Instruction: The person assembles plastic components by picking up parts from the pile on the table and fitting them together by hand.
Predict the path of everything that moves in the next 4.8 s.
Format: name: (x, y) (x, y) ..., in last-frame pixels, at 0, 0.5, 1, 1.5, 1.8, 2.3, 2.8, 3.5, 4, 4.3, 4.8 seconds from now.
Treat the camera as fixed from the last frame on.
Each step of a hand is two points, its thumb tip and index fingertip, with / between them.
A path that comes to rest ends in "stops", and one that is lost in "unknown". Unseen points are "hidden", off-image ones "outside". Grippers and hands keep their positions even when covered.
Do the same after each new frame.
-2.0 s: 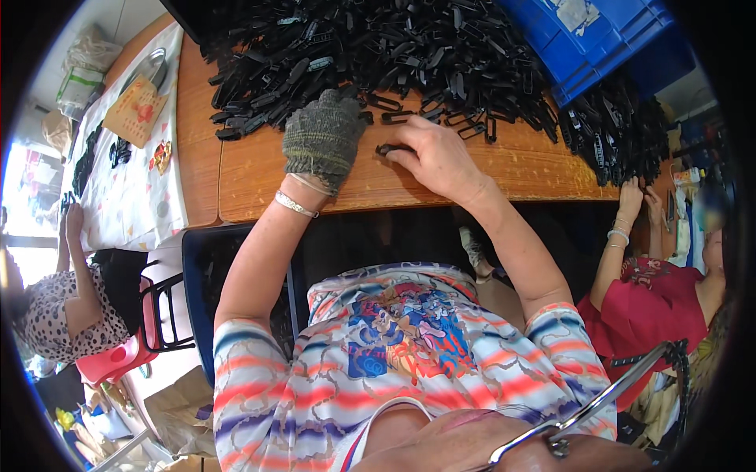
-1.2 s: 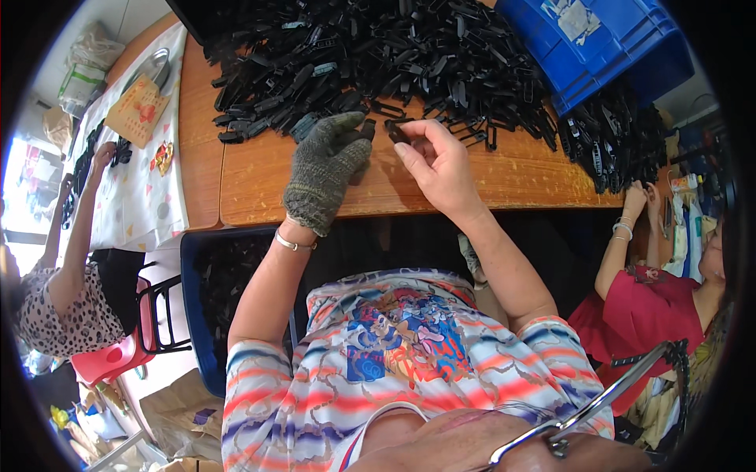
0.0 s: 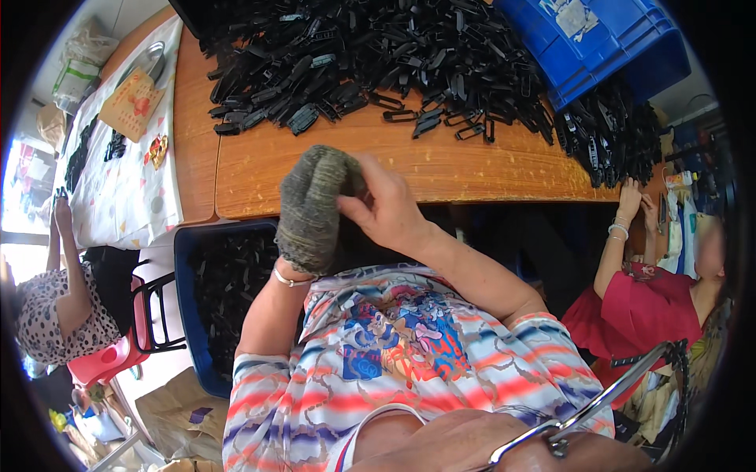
black plastic loop frame: (399, 116) (392, 117) (371, 117) (337, 130) (333, 135) (328, 146) hidden hidden hidden hidden hidden
black plastic clip piece: (302, 119) (302, 119) (315, 118) (326, 143) (326, 137) (322, 145) hidden hidden hidden hidden hidden
black plastic loop frame: (386, 101) (386, 101) (386, 101) (386, 101) (386, 101) (386, 101) (386, 101) (382, 99) (374, 102) (372, 142) (352, 129)
black plastic clip piece: hidden hidden hidden (303, 114) (303, 114) (303, 114) (303, 114) (303, 114) (317, 118) (326, 121) (341, 129)
left hand: (337, 172)/(349, 171) (272, 168)/(266, 146) (310, 133)/(308, 119) (318, 147)/(322, 134) (332, 152)/(331, 135) (326, 155)/(323, 141) (327, 159)/(336, 154) (285, 151)/(281, 130) (331, 115)/(318, 108) (327, 133)/(322, 114) (337, 140)/(338, 124)
right hand: (331, 200)/(340, 157) (393, 125)/(388, 109) (360, 132)/(360, 112) (336, 143)/(337, 132) (338, 147)/(338, 136) (337, 158)/(338, 139) (324, 188)/(336, 151) (379, 106)/(385, 92) (375, 110)/(367, 95) (380, 145)/(377, 129) (355, 141)/(356, 120)

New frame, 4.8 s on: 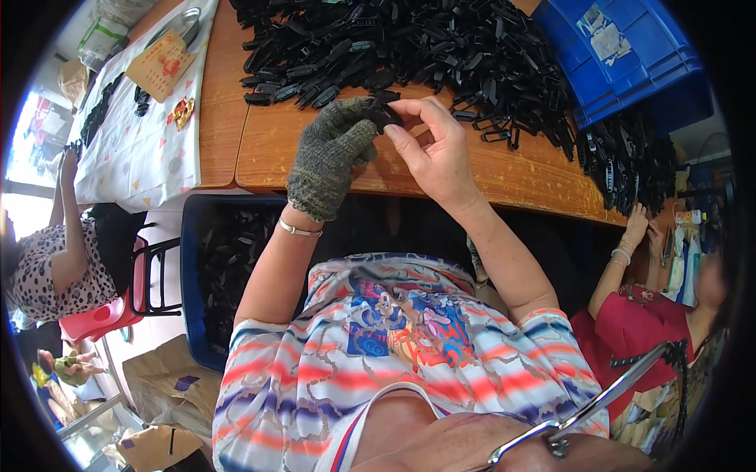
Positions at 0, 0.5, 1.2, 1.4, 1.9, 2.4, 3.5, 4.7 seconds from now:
black plastic loop frame: (451, 130) (451, 130) (446, 136) (427, 131) (428, 135) (417, 105) (412, 113) hidden
black plastic clip piece: (385, 96) (385, 96) (385, 96) (385, 96) (389, 109) (402, 107) (399, 116) hidden
left hand: (370, 125)/(372, 109) (356, 139)/(367, 135) (295, 154)/(296, 130) (378, 103)/(380, 85) (388, 123)/(382, 101) (402, 125)/(400, 109) (393, 123)/(393, 108) (357, 103)/(359, 88)
right hand: (388, 128)/(391, 108) (361, 166)/(374, 134) (449, 141)/(439, 128) (437, 135)/(429, 129) (425, 144)/(428, 128) (404, 121)/(415, 106) (404, 131)/(408, 108) (443, 121)/(463, 116)

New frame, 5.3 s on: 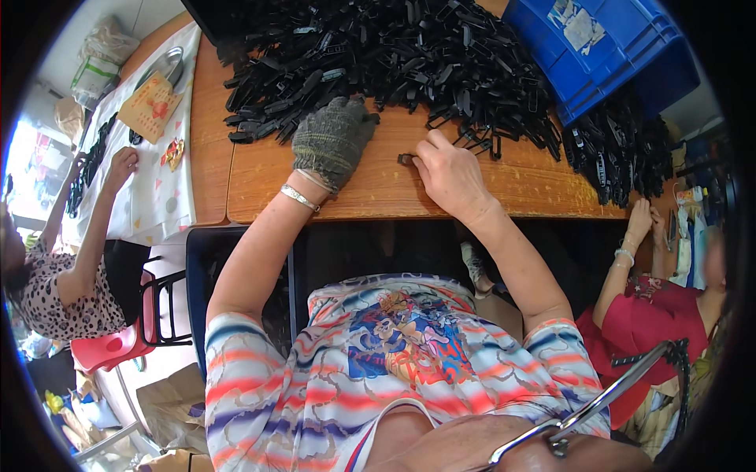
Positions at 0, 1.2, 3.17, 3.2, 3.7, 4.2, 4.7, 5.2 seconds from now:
black plastic loop frame: (408, 159) (385, 134) hidden hidden hidden hidden hidden hidden
black plastic clip piece: hidden hidden (308, 129) (310, 128) (341, 152) (343, 153) (336, 147) (349, 146)
black plastic loop frame: hidden hidden hidden hidden (380, 138) (375, 144) (395, 130) (361, 147)
left hand: (369, 124)/(362, 114) (371, 143)/(373, 130) (304, 149)/(298, 127) (308, 146)/(302, 125) (330, 161)/(327, 146) (342, 161)/(336, 150) (338, 161)/(332, 138) (348, 155)/(351, 141)
right hand: (416, 160)/(421, 157) (388, 150)/(394, 136) (393, 105)/(383, 84) (394, 103)/(383, 83) (392, 139)/(386, 123) (378, 156)/(379, 142) (395, 141)/(399, 126) (360, 159)/(362, 140)

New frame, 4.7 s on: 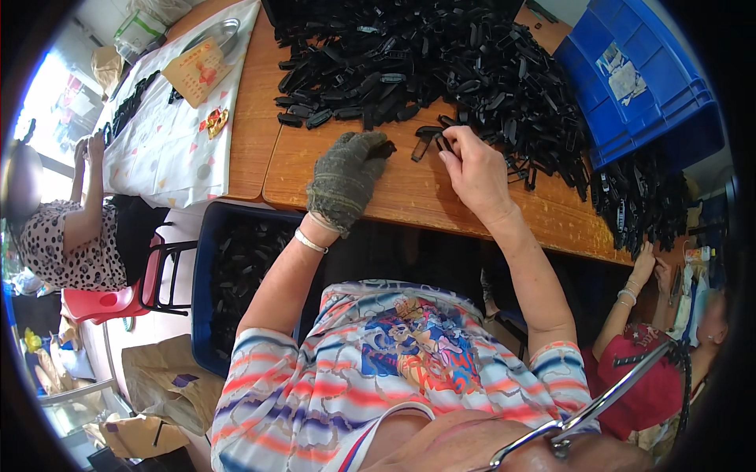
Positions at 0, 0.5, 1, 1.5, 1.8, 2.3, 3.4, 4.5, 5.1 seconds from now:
black plastic clip piece: (385, 149) (400, 149) (402, 155) hidden hidden hidden hidden hidden hidden
black plastic loop frame: (443, 144) (412, 153) (413, 157) hidden hidden hidden hidden hidden hidden
black plastic loop frame: (421, 147) (421, 147) (421, 147) (421, 147) (421, 147) (416, 148) (403, 149) hidden hidden
black plastic clip piece: (369, 118) (369, 118) (369, 118) (369, 118) (369, 118) hidden (392, 143) hidden hidden
left hand: (384, 162)/(383, 139) (399, 158)/(401, 145) (396, 161)/(398, 146) (393, 173)/(399, 169) (346, 193)/(356, 208) (369, 129)/(354, 107) (386, 148)/(389, 134) (357, 172)/(366, 184) (383, 134)/(380, 112)
right hand: (441, 154)/(448, 141) (409, 164)/(414, 147) (409, 169)/(412, 149) (390, 194)/(401, 163) (345, 220)/(358, 182) (430, 149)/(421, 144) (395, 159)/(400, 142) (344, 205)/(363, 180) (411, 136)/(431, 128)

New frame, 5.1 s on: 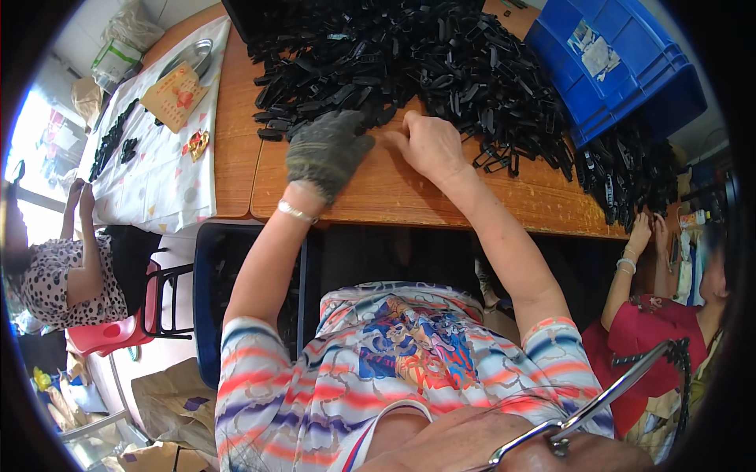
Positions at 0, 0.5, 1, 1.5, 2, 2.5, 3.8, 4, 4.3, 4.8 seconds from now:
black plastic loop frame: (405, 139) (401, 147) (400, 160) (399, 151) (389, 152) hidden hidden hidden hidden hidden
black plastic clip piece: hidden hidden (354, 148) (359, 139) (378, 148) hidden hidden hidden hidden hidden
black plastic loop frame: hidden hidden hidden hidden hidden hidden (442, 134) (453, 123) (419, 131) (417, 146)
left hand: (364, 138)/(358, 117) (355, 127)/(349, 118) (344, 154)/(339, 146) (362, 157)/(361, 138) (373, 159)/(373, 144) (363, 173)/(374, 177) (375, 135)/(370, 124) (382, 146)/(381, 128) (410, 146)/(412, 140) (409, 156)/(408, 156)
right hand: (391, 136)/(411, 127) (397, 156)/(408, 146) (401, 168)/(408, 159) (398, 162)/(402, 149) (383, 164)/(388, 147) (352, 202)/(371, 177) (438, 155)/(454, 137) (443, 146)/(454, 123) (417, 150)/(422, 134) (408, 166)/(413, 148)

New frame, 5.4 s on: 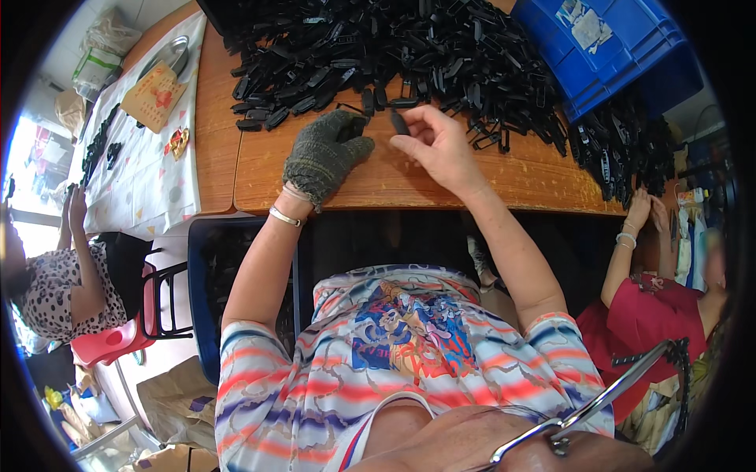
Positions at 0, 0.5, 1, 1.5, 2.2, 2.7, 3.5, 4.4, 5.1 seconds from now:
black plastic loop frame: (399, 123) (379, 124) (377, 129) (380, 138) hidden hidden hidden hidden hidden
black plastic loop frame: (350, 110) (334, 104) (334, 104) (334, 104) (334, 104) hidden hidden hidden hidden
black plastic loop frame: hidden hidden hidden hidden hidden hidden (397, 151) (389, 114) (384, 128)
left hand: (368, 144)/(358, 122) (365, 141)/(370, 131) (362, 139)/(364, 126) (362, 141)/(364, 127) (356, 160)/(360, 158) (230, 232)/(228, 223) (363, 106)/(375, 96) (377, 127)/(382, 115) (370, 134)/(371, 110)
right hand: (392, 140)/(399, 125) (369, 139)/(375, 123) (372, 146)/(376, 128) (372, 151)/(379, 132) (343, 187)/(360, 158) (325, 132)/(327, 120) (394, 154)/(396, 142) (385, 127)/(390, 115) (379, 143)/(384, 125)

